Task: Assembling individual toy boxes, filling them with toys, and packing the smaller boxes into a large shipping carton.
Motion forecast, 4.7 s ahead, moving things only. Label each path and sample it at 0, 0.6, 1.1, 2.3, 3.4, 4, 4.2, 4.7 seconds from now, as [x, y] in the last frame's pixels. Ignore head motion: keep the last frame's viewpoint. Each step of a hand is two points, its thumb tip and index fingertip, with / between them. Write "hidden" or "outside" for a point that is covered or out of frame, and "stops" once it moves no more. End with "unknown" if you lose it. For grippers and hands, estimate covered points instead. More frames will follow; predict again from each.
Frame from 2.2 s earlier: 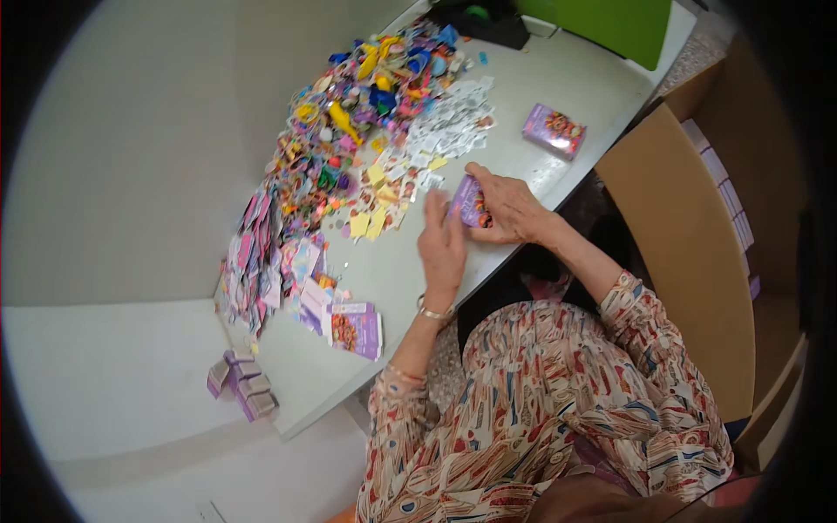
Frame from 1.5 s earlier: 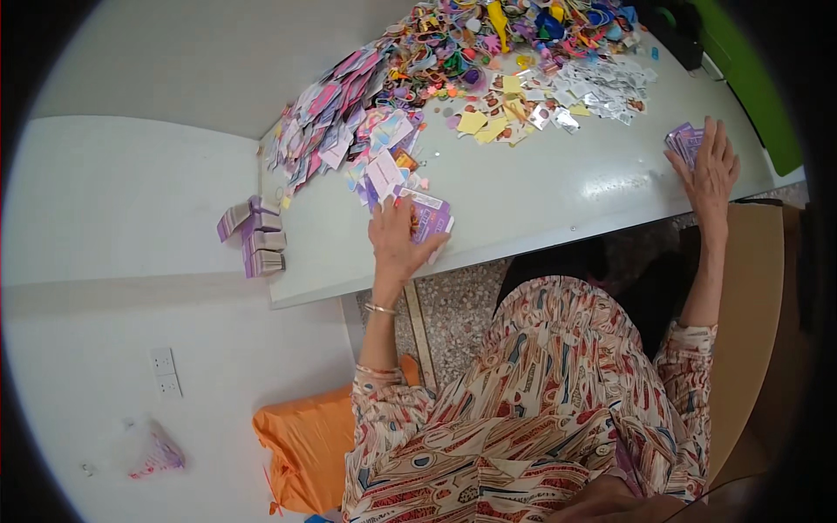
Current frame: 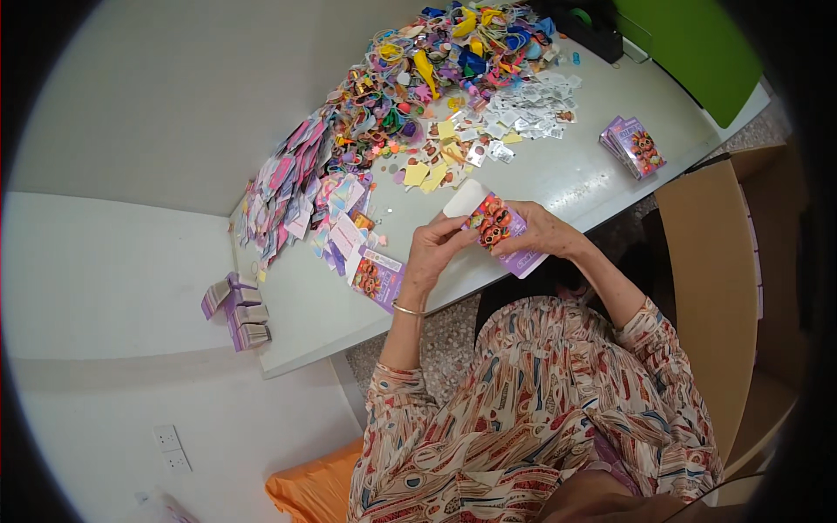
purple toy box: [501, 230] [515, 236] [518, 237] [497, 206] [526, 200] [524, 197] [514, 197] [510, 194]
pastel paper card: hidden hidden [349, 191] [349, 191] [350, 183] [347, 181] [331, 166] [437, 168]
left hand: [474, 236]/[469, 206] [493, 245]/[488, 199] [478, 222]/[484, 212] [476, 210]/[481, 201] [357, 192]/[342, 185] [354, 188]/[336, 187] [344, 172]/[333, 177] [420, 157]/[411, 142]
right hand: [497, 254]/[487, 224] [506, 262]/[500, 240] [509, 264]/[505, 240] [521, 237]/[519, 177] [523, 227]/[536, 174] [518, 223]/[530, 174] [511, 224]/[524, 175] [508, 223]/[524, 180]

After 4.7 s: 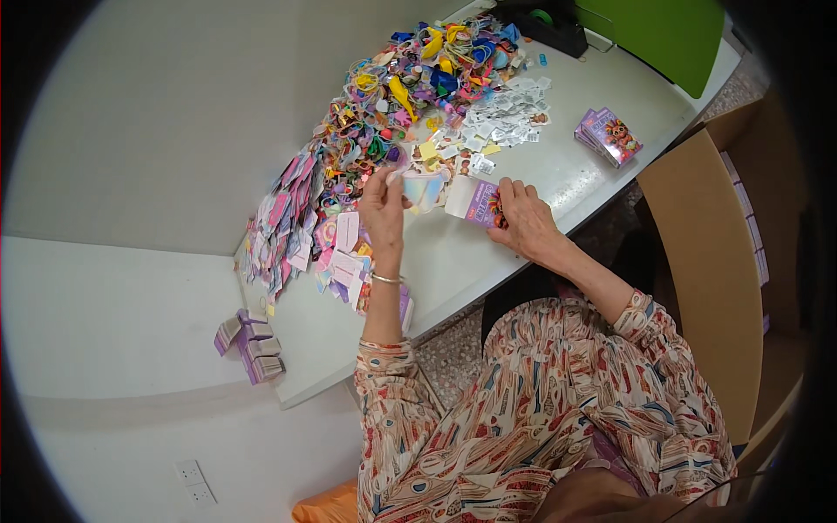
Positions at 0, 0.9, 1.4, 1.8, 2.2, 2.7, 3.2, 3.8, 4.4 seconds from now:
purple toy box: [490, 205] [549, 182] [547, 182] [547, 182] [536, 187] [521, 191] [522, 189] [519, 191] [540, 165]
small white barcode sticker: hidden hidden hidden hidden [463, 151] [490, 174] [493, 184] [488, 175] [468, 210]
left hand: [404, 181]/[393, 168] [479, 168]/[468, 160] [464, 162]/[458, 165] [477, 164]/[473, 157] [465, 151]/[458, 146] [483, 165]/[478, 158] [485, 180]/[482, 168] [477, 166]/[477, 158] [454, 191]/[453, 189]
right hand: [497, 233]/[506, 189] [549, 208]/[567, 174] [548, 209]/[564, 174] [549, 210]/[565, 174] [540, 213]/[554, 177] [527, 218]/[542, 181] [527, 217]/[543, 181] [525, 220]/[541, 183] [526, 190]/[548, 151]

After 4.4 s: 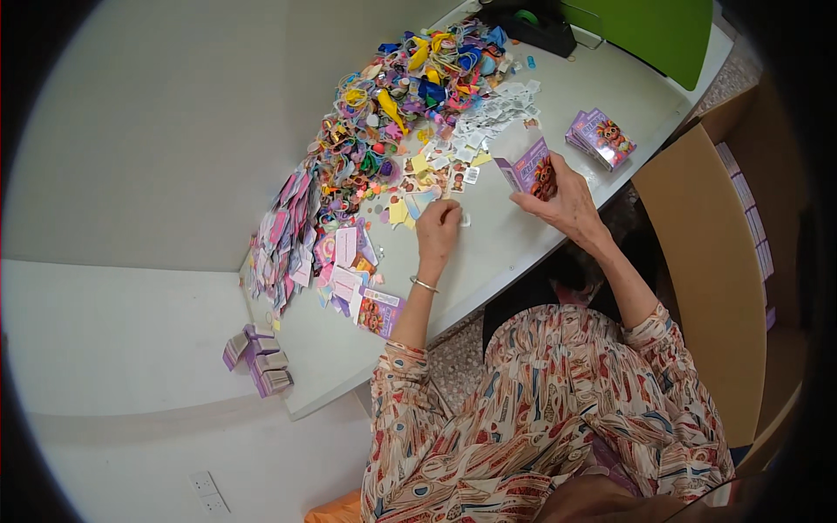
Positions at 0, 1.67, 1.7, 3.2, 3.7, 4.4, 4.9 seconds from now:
purple toy box: [532, 174] [511, 204] [511, 204] [508, 200] [505, 202] [493, 203] [514, 187]
green plastic toy: [370, 162] [370, 162] [370, 162] [370, 162] [383, 153] [464, 221] [464, 221]
purple grape trinket: [386, 167] [386, 167] [386, 167] [386, 167] [383, 166] [425, 166] [423, 181]
pink toy tiara: hidden hidden hidden hidden [397, 173] [448, 187] [441, 189]
left hand: [450, 203]/[449, 200] [378, 173]/[376, 172] [386, 170]/[383, 170] [381, 180]/[380, 182] [386, 167]/[375, 160] [433, 174]/[423, 157] [430, 187]/[423, 171]
right hand: [519, 201]/[541, 158] [515, 228]/[525, 177] [517, 227]/[527, 177] [514, 224]/[523, 178] [509, 226]/[519, 181] [496, 229]/[510, 188] [521, 215]/[534, 174]

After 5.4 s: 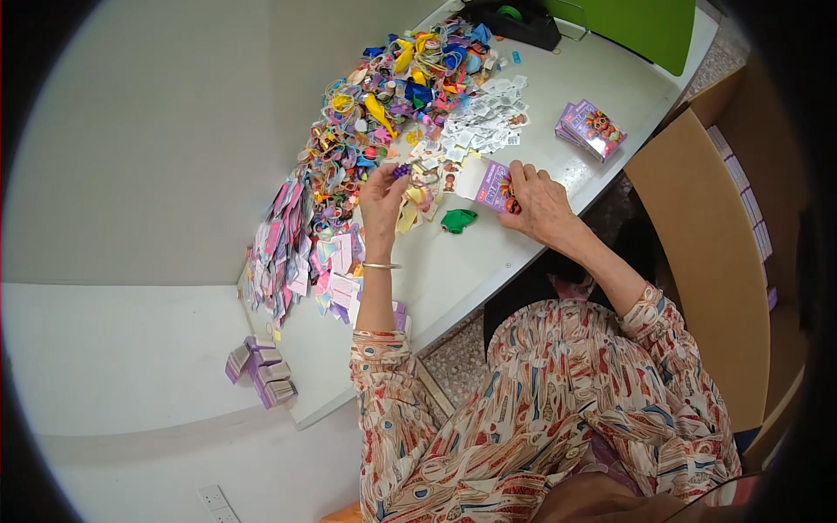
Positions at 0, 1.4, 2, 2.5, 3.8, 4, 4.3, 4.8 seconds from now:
purple toy box: [500, 188] [462, 154] [472, 167] [473, 163] [471, 188] [475, 189] [481, 190] [490, 195]
purple grape trinket: [400, 171] [445, 170] [451, 177] [450, 177] [442, 183] hidden hidden hidden
pink toy tiara: hidden [448, 175] [453, 173] [439, 181] [455, 279] stops
left hand: [404, 175]/[398, 162] [447, 192]/[433, 179] [454, 179]/[448, 174] [425, 181]/[430, 173] [435, 176]/[428, 161] [445, 180]/[439, 166] [461, 192]/[453, 180] [483, 197]/[479, 181]
right hand: [510, 216]/[520, 177] [459, 162]/[449, 158] [469, 173]/[454, 172] [467, 169]/[457, 171] [480, 216]/[482, 163] [481, 218]/[488, 165] [482, 218]/[487, 160] [491, 222]/[492, 154]

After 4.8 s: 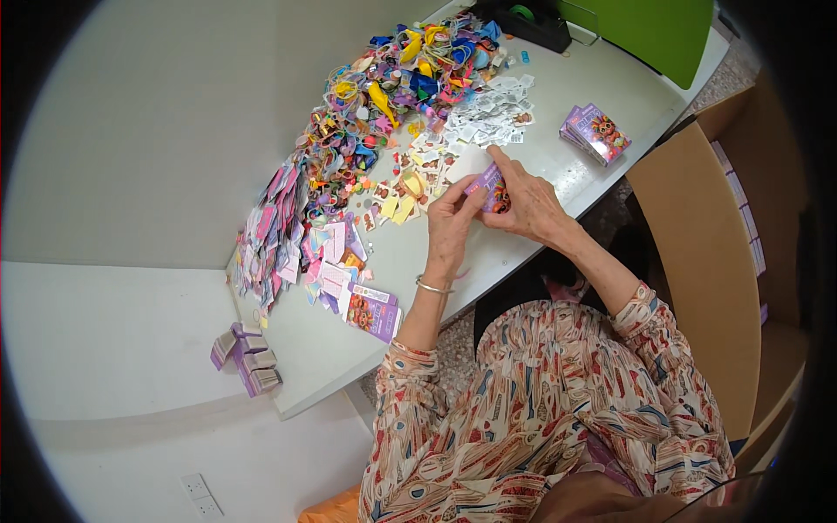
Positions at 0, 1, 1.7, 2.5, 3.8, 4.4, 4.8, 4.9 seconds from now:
purple toy box: [492, 191] [499, 203] [498, 206] [504, 204] [501, 203] [514, 198] [540, 168] [551, 172]
left hand: [484, 192]/[481, 176] [479, 190]/[480, 179] [480, 208]/[480, 186] [478, 201]/[482, 194] [484, 198]/[487, 193] [496, 195]/[493, 185] [425, 232]/[420, 221] [432, 259]/[425, 247]
right hand: [491, 217]/[496, 150] [497, 227]/[499, 172] [491, 230]/[495, 163] [503, 227]/[496, 165] [497, 222]/[498, 168] [504, 214]/[510, 163] [521, 183]/[533, 126] [507, 202]/[510, 150]

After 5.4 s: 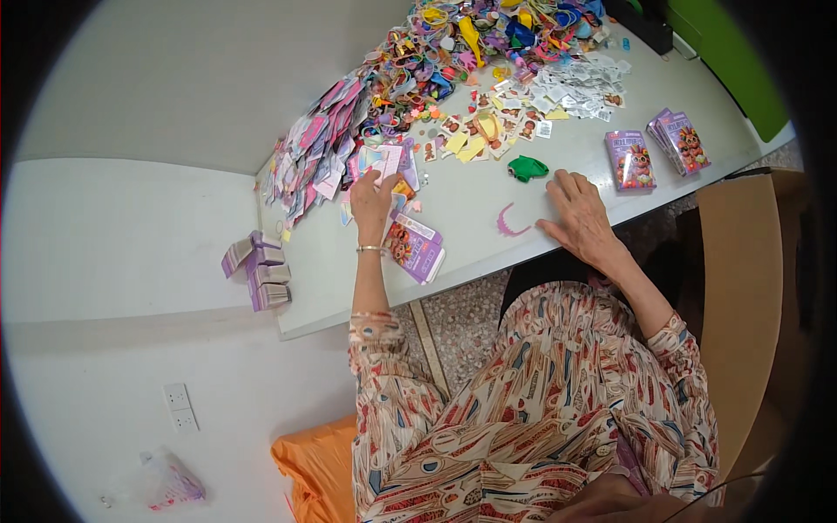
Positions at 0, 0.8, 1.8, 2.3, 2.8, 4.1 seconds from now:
purple toy box: [413, 247] [415, 243] [548, 169] [560, 190] [570, 209] [587, 216]
left hand: [395, 178]/[379, 173] [445, 271]/[403, 219] [533, 189]/[530, 173] [529, 198]/[507, 159] [534, 209]/[533, 183] [563, 225]/[558, 177]
right hand: [549, 225]/[553, 186] [549, 221]/[555, 185] [537, 170]/[551, 158] [536, 202]/[566, 173] [544, 234]/[558, 195] [570, 242]/[561, 219]

